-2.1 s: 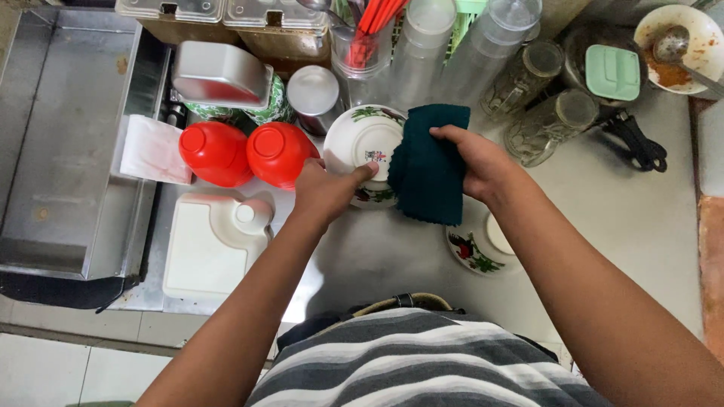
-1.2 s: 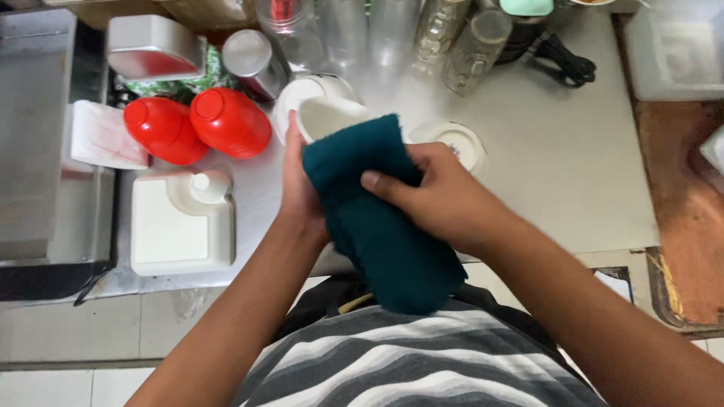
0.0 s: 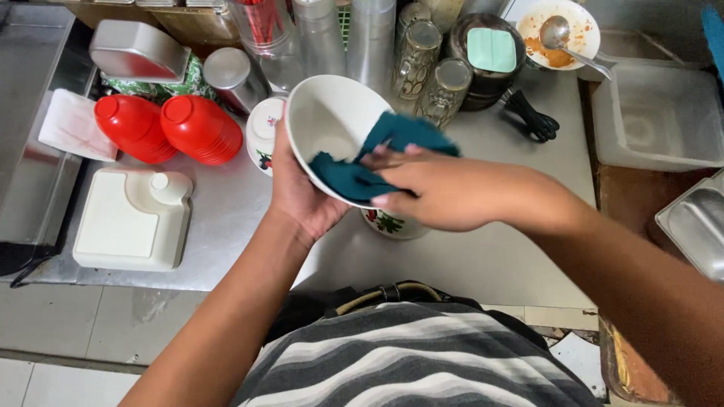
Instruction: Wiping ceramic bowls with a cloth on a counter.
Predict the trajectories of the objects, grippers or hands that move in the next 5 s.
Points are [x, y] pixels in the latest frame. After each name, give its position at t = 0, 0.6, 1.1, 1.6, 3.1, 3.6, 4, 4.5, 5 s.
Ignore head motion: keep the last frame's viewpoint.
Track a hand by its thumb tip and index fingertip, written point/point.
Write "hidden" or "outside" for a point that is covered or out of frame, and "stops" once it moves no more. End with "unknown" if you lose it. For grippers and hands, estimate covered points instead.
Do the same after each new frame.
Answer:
white ceramic bowl with rooster and leaf pattern: [342, 138] [346, 161] [356, 153] [344, 152] [342, 171] [331, 178] [291, 180] [262, 193] [244, 161]
dark teal cloth: [379, 156] [372, 139] [328, 140] [321, 154] [359, 151] [333, 136] [318, 152] [288, 165] [252, 159]
left hand: [280, 105]/[357, 102] [303, 127]/[368, 130] [295, 131]/[355, 133] [284, 126]/[355, 130] [279, 139]/[358, 142] [266, 144]/[343, 145] [241, 149]/[316, 150] [202, 150]/[278, 156] [197, 133]/[249, 141]
right hand: [383, 205]/[363, 169] [354, 180]/[338, 131] [320, 172]/[307, 141] [317, 190]/[304, 159] [354, 191]/[332, 169] [314, 157]/[306, 112] [298, 183]/[290, 152] [258, 196]/[256, 152] [214, 181]/[223, 135]

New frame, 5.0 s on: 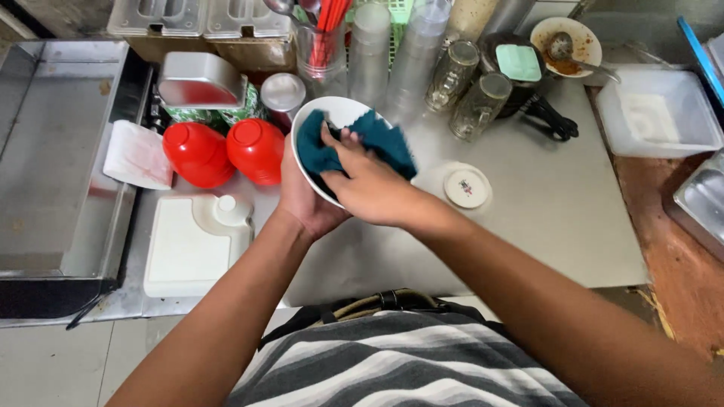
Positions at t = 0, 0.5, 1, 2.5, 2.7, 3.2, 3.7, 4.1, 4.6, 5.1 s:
white ceramic bowl with rooster and leaf pattern: [343, 151] [332, 164] [307, 167] [389, 169] [390, 151] [433, 169] [435, 154] [403, 130] [419, 151] [413, 187]
dark teal cloth: [356, 147] [348, 136] [338, 63] [398, 129] [412, 123] [438, 132] [457, 127] [444, 113] [433, 109] [420, 146]
left hand: [300, 129]/[348, 132] [283, 128]/[337, 135] [262, 128]/[312, 131] [369, 125]/[369, 138] [353, 116]/[378, 123] [403, 144]/[391, 150] [403, 146]/[405, 153] [380, 128]/[368, 134] [391, 141]/[377, 150] [392, 176]/[366, 177]
right hand: [325, 170]/[325, 128] [323, 166]/[319, 139] [319, 50]/[327, 78] [396, 133]/[406, 118] [412, 120]/[425, 109] [441, 142]/[441, 127] [454, 128]/[446, 116] [439, 114]/[439, 105] [428, 127]/[429, 113] [413, 163]/[412, 151]

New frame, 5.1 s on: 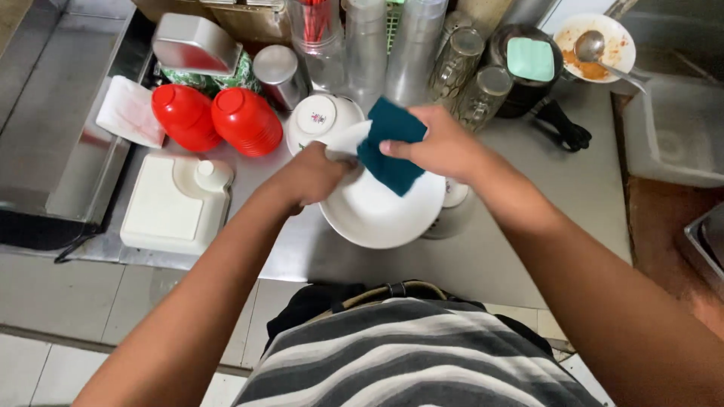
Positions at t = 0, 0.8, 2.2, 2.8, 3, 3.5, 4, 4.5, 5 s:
white ceramic bowl with rooster and leaf pattern: [380, 187] [317, 163] [373, 147] [387, 180] [372, 130] [376, 125] [368, 133] [371, 133] [361, 146]
dark teal cloth: [391, 145] [351, 142] [412, 137] [405, 141] [412, 118] [419, 113] [409, 127] [410, 125] [399, 138]
left hand: [358, 172]/[338, 170] [299, 163]/[295, 165] [350, 140]/[354, 145] [363, 151]/[360, 160] [350, 129]/[354, 135] [352, 131]/[356, 128] [348, 138]/[348, 137] [349, 139]/[352, 141] [339, 146]/[344, 151]
right hand: [380, 162]/[384, 149] [333, 149]/[347, 136] [411, 135]/[426, 114] [404, 145]/[410, 128] [400, 121]/[415, 108] [408, 113]/[423, 102] [404, 124]/[416, 111] [408, 120]/[418, 106] [398, 138]/[406, 123]

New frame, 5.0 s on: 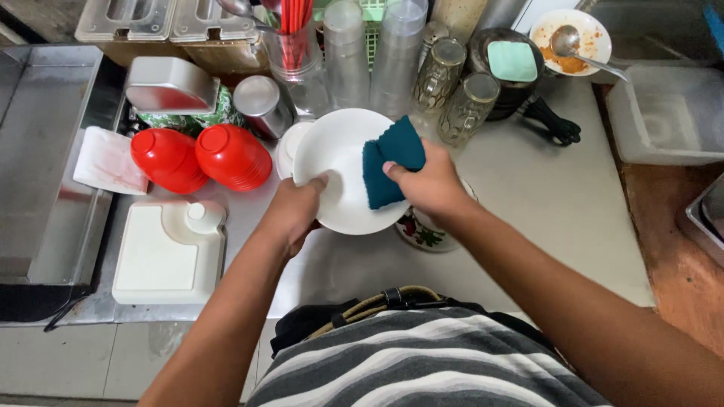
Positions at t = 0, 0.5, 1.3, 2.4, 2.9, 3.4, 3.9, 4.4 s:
white ceramic bowl with rooster and leaf pattern: [353, 172] [354, 176] [361, 171] [346, 186] [327, 179] [339, 177] [343, 171] [356, 180]
dark teal cloth: [391, 161] [388, 156] [391, 136] [387, 180] [431, 166] [408, 118] [375, 111] [349, 130]
left hand: [330, 174]/[336, 177] [322, 172]/[334, 176] [324, 159]/[344, 172] [287, 172]/[317, 166] [266, 185]/[298, 177] [309, 179]/[321, 182] [337, 112]/[340, 127] [291, 128]/[349, 121]
right hand: [390, 161]/[396, 144] [387, 154]/[396, 139] [377, 151]/[386, 135] [391, 189]/[409, 168] [471, 136]/[413, 152] [397, 127]/[395, 135] [363, 129]/[347, 130] [342, 154]/[347, 121]

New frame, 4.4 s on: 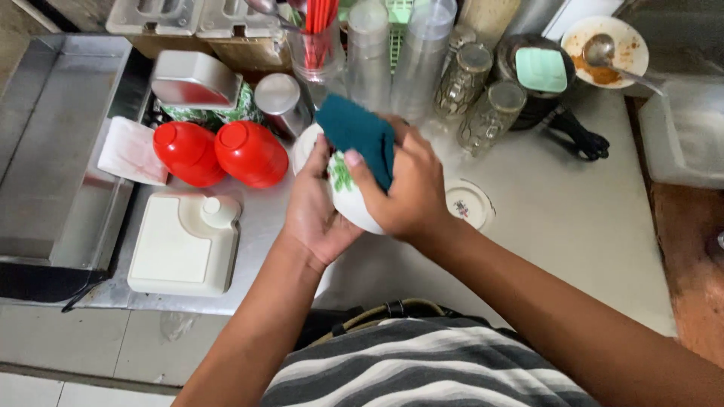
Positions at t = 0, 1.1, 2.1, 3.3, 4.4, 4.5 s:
white ceramic bowl with rooster and leaf pattern: [364, 187] [359, 212] [342, 186] [285, 253] [281, 277] [284, 275]
dark teal cloth: [359, 136] [371, 127] [405, 150] [309, 175] [261, 206] [302, 194]
left hand: [300, 132]/[358, 126] [317, 165]/[347, 170] [293, 160]/[322, 152] [248, 198]/[283, 235] [231, 218]/[280, 238] [236, 221]/[274, 254]
right hand: [351, 161]/[356, 127] [361, 139]/[349, 149] [402, 145]/[381, 158] [289, 182]/[310, 194] [265, 222]/[288, 225] [281, 205]/[288, 214]

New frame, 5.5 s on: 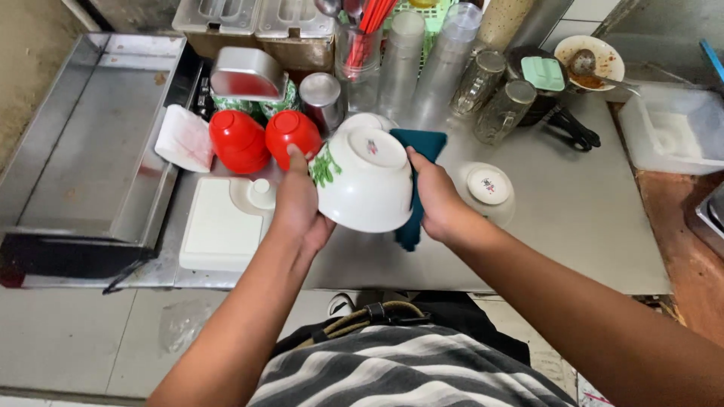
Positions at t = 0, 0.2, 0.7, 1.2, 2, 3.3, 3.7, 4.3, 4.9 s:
white ceramic bowl with rooster and leaf pattern: [362, 180] [365, 176] [361, 184] [352, 191] [344, 192] [334, 160] [338, 162] [358, 179] [376, 178]
dark teal cloth: [417, 161] [410, 132] [399, 121] [379, 129] [382, 126] [359, 143] [349, 134] [342, 124] [397, 163]
left hand: [296, 142]/[345, 145] [300, 145]/[345, 143] [307, 152]/[341, 145] [304, 153]/[338, 149] [306, 158]/[337, 154] [297, 151]/[313, 134] [295, 142]/[323, 133] [307, 124]/[341, 139] [314, 137]/[354, 137]
right hand: [404, 147]/[385, 156] [408, 125]/[383, 139] [401, 109]/[379, 135] [388, 118]/[367, 138] [388, 128]/[367, 142] [342, 164]/[351, 122] [335, 177]/[323, 121] [340, 136]/[347, 78] [366, 190]/[361, 137]

